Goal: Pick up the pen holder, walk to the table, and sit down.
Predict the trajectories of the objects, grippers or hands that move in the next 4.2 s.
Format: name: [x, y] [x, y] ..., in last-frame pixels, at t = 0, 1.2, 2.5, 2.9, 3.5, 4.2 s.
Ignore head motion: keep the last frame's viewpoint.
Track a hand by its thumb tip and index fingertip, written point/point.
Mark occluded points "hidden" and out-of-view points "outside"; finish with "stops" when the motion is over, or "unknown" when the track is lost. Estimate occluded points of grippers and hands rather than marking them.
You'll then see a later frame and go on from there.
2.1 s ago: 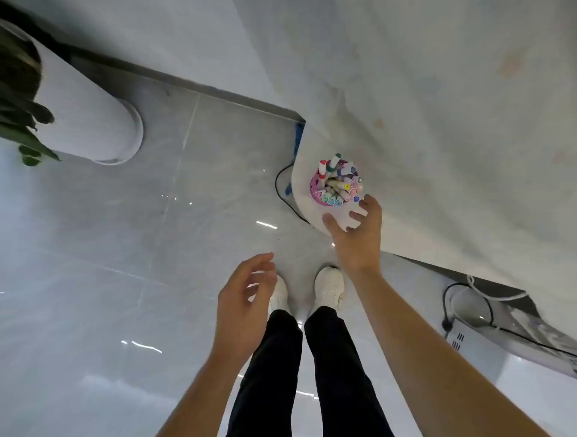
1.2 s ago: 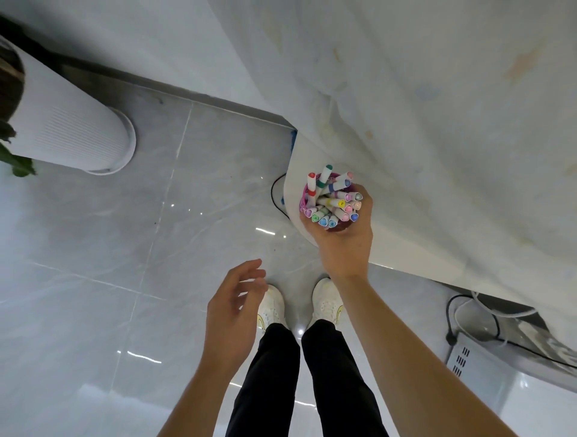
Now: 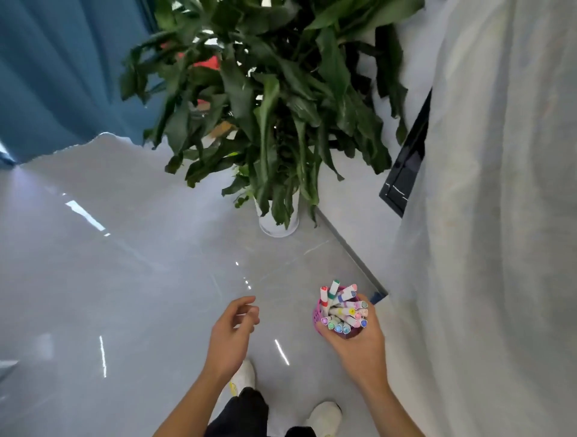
magenta pen holder: [337, 314] [53, 252] outside outside outside outside
bunch of white markers: [343, 307] [53, 244] outside outside outside outside
left hand: [253, 310]/[258, 300] outside outside outside outside outside
right hand: [315, 327]/[345, 298] [40, 271]/[62, 238] outside outside outside outside

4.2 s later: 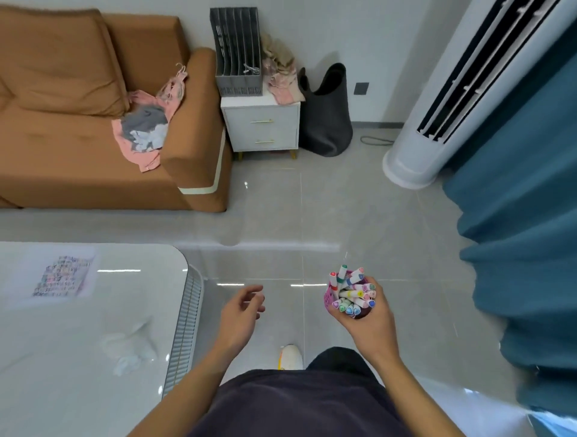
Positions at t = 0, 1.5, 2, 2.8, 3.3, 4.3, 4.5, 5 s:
magenta pen holder: [347, 297] [148, 125] [74, 120] outside outside outside outside [2, 216]
bunch of white markers: [352, 291] [146, 121] [71, 117] outside outside outside outside outside
left hand: [260, 298]/[264, 290] [119, 175]/[118, 173] [57, 176]/[53, 172] outside outside [14, 184]/[9, 187] [23, 189]/[18, 193] [53, 223]/[49, 226]
right hand: [328, 309]/[355, 278] [149, 138]/[140, 116] [78, 131]/[67, 118] outside outside outside outside [20, 211]/outside

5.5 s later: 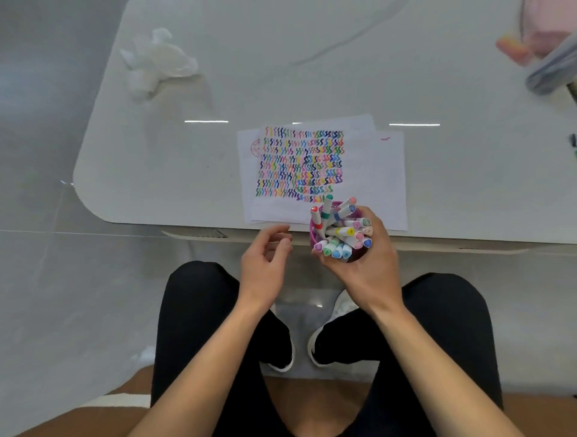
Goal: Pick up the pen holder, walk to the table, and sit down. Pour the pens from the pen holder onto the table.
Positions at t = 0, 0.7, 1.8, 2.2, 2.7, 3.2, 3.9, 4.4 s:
magenta pen holder: [338, 234] [239, 203] [182, 161] [173, 163] [177, 162] [185, 165] [165, 147] [158, 141]
bunch of white markers: [342, 228] [239, 186] [178, 139] [158, 141] [174, 136] [170, 141] [239, 129] [218, 138]
left hand: [285, 241]/[290, 229] [241, 225]/[217, 187] [186, 170]/[168, 148] [192, 170]/[166, 145] [193, 167]/[162, 138] [192, 164]/[161, 139] [171, 158]/[137, 135] [163, 152]/[127, 131]
right hand: [312, 251]/[347, 206] [214, 225]/[241, 174] [140, 162]/[177, 107] [129, 139]/[147, 118] [152, 122]/[164, 119] [147, 113]/[160, 115] [263, 96]/[256, 106] [241, 108]/[238, 120]

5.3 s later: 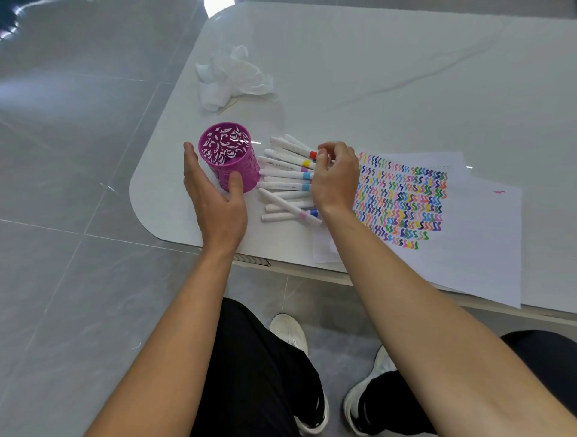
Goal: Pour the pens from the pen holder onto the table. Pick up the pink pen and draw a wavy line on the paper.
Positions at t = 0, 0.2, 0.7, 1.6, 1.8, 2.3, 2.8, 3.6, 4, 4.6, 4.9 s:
paper with colorful wavy lines: [424, 223] [424, 223] [454, 234] [432, 209] [437, 212] [438, 216] [450, 222] [447, 218] [454, 220] [446, 218] [440, 210]
left hand: [234, 173]/[189, 145] [236, 177]/[190, 142] [299, 213]/[307, 195] [316, 200]/[316, 187] [344, 216]/[345, 202] [366, 244]/[366, 233] [369, 249]/[375, 231] [371, 250]/[370, 233] [383, 248]/[373, 222] [376, 241]/[344, 208] [368, 243]/[353, 215]
right hand: [326, 151]/[321, 149] [341, 159]/[333, 150] [380, 204]/[380, 193] [361, 204]/[363, 188] [405, 211]/[405, 193] [434, 248]/[434, 236] [434, 258]/[445, 244] [439, 253]/[442, 241] [453, 255]/[457, 239] [448, 251]/[453, 236] [450, 249]/[456, 232]

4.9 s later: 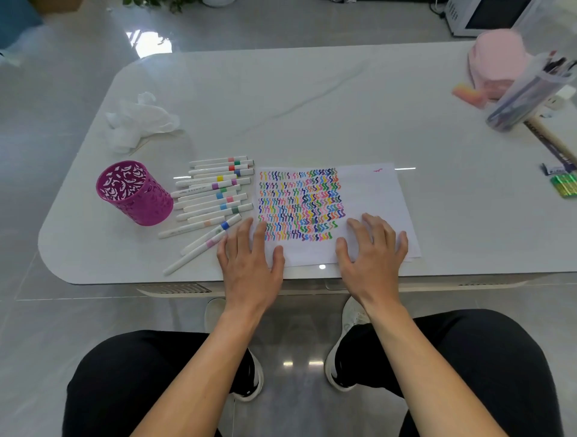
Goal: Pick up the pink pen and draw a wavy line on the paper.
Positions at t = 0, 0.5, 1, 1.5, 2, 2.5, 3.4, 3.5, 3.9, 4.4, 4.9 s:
pink marker: [195, 254] [195, 254] [195, 254] [199, 260] [278, 224] [311, 226] [325, 229] [326, 230] [333, 238] [361, 209] [377, 172]
left hand: [276, 248]/[260, 226] [270, 244]/[267, 229] [223, 252]/[224, 227] [221, 254]/[225, 237] [279, 227]/[281, 203] [305, 215]/[300, 203] [306, 222]/[312, 235] [306, 224]/[311, 238] [306, 226]/[310, 237] [308, 220]/[309, 216] [313, 196]/[318, 194]
right hand: [344, 240]/[352, 225] [341, 240]/[350, 221] [301, 239]/[306, 222] [300, 243]/[303, 228] [295, 234]/[295, 223] [307, 228]/[301, 223] [312, 234]/[330, 242] [312, 235]/[329, 243] [312, 239]/[335, 251] [359, 206]/[349, 202] [362, 167]/[347, 178]

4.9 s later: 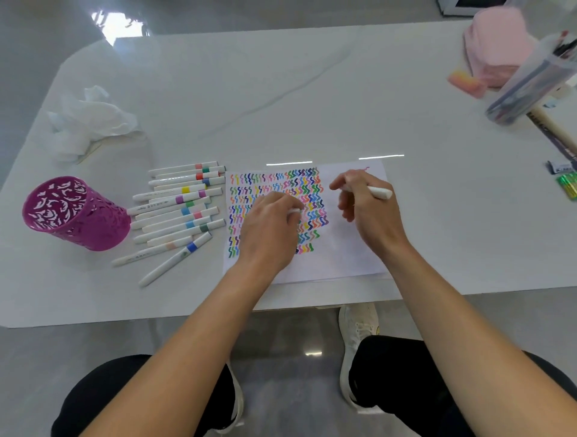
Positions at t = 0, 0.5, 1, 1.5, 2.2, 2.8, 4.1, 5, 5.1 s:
pink marker: [368, 190] [350, 208] [345, 198] [342, 195] [344, 200] [345, 212] [338, 246] [328, 229] [328, 229]
left hand: [294, 209]/[300, 207] [292, 226]/[296, 222] [296, 233]/[298, 228] [294, 234]/[297, 228] [295, 234]/[298, 227] [300, 229]/[303, 220] [297, 242]/[304, 235] [290, 243]/[297, 227] [288, 241]/[302, 238]
right hand: [350, 176]/[333, 190] [332, 197]/[338, 198] [326, 187]/[335, 195] [328, 186]/[334, 193] [324, 191]/[333, 197] [326, 200]/[334, 191] [311, 238]/[314, 241] [317, 225]/[313, 229] [316, 224]/[311, 229]

